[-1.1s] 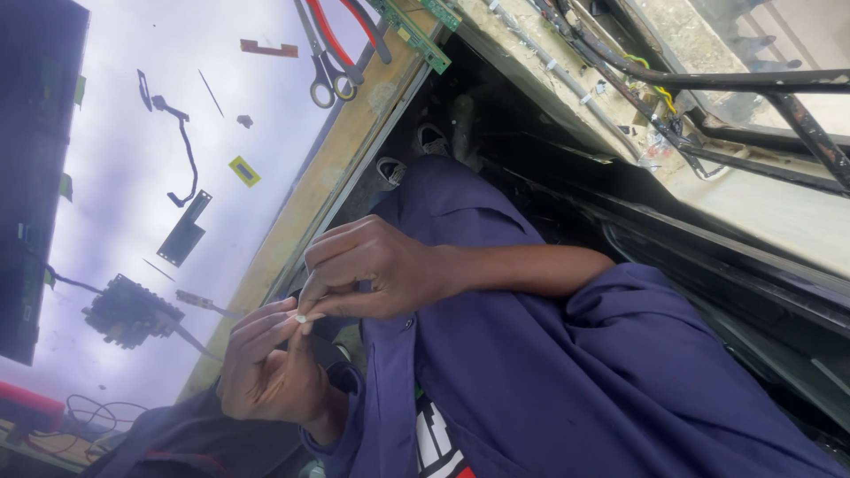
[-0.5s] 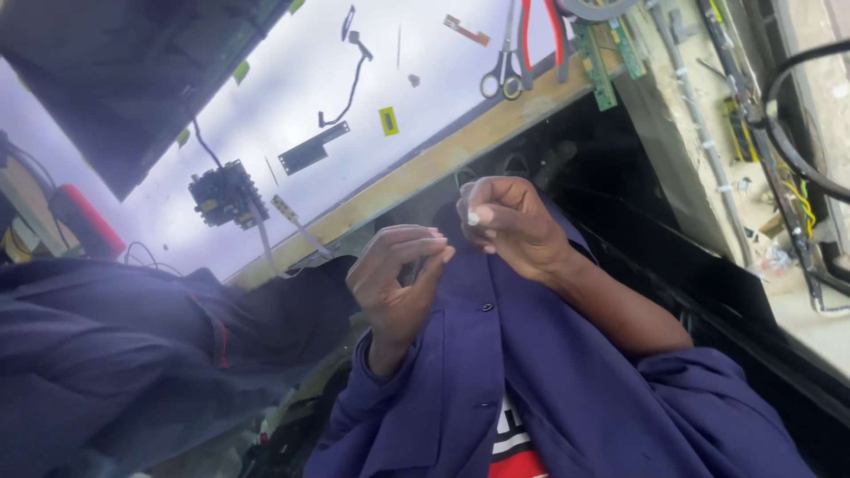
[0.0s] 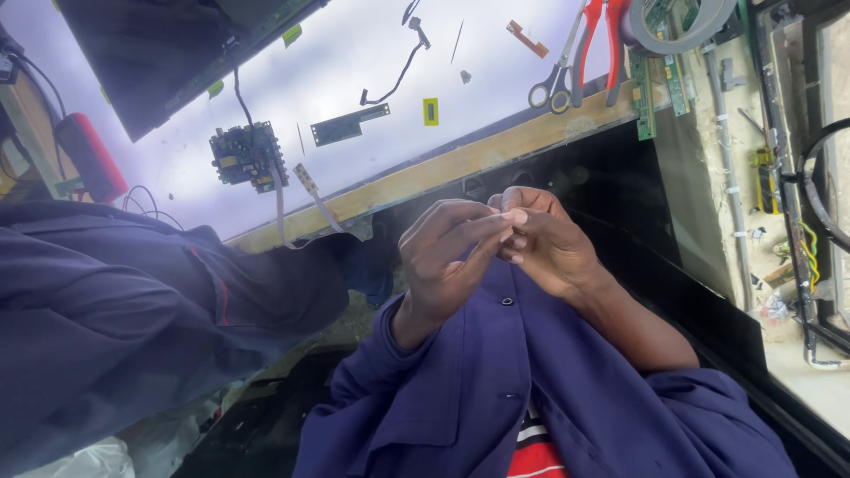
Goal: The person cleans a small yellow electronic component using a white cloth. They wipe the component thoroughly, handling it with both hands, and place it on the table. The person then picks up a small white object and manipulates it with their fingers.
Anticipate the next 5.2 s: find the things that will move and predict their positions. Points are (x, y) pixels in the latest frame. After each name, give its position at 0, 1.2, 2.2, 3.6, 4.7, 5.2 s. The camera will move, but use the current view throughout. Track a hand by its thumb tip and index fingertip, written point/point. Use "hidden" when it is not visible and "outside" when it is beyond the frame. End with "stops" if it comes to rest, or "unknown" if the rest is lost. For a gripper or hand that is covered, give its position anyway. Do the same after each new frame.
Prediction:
left hand: (507, 226)/(509, 220) (489, 212)/(487, 209) (488, 210)/(489, 204) (490, 215)/(490, 210) (488, 219)/(480, 214) (484, 219)/(479, 210)

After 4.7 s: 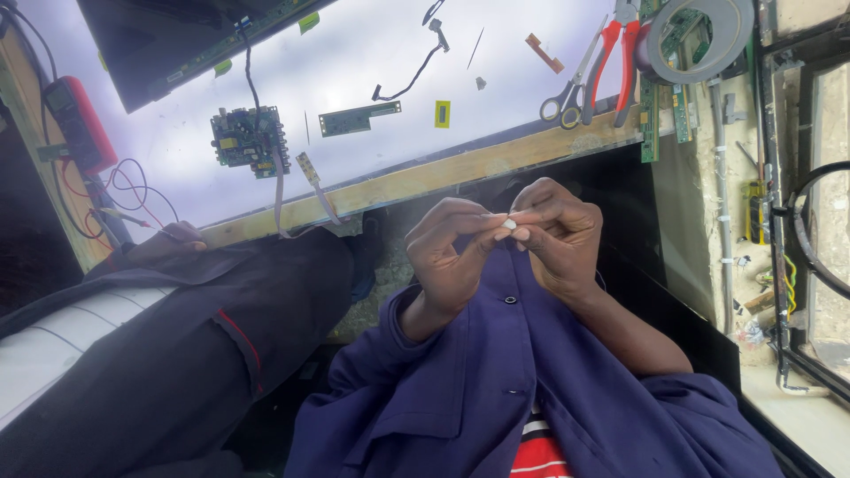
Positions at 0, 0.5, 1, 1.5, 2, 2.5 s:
left hand: (511, 223)/(503, 217) (508, 222)/(503, 213) (497, 220)/(504, 222) (492, 215)/(500, 223) (499, 216)/(500, 213) (499, 217)/(498, 211)

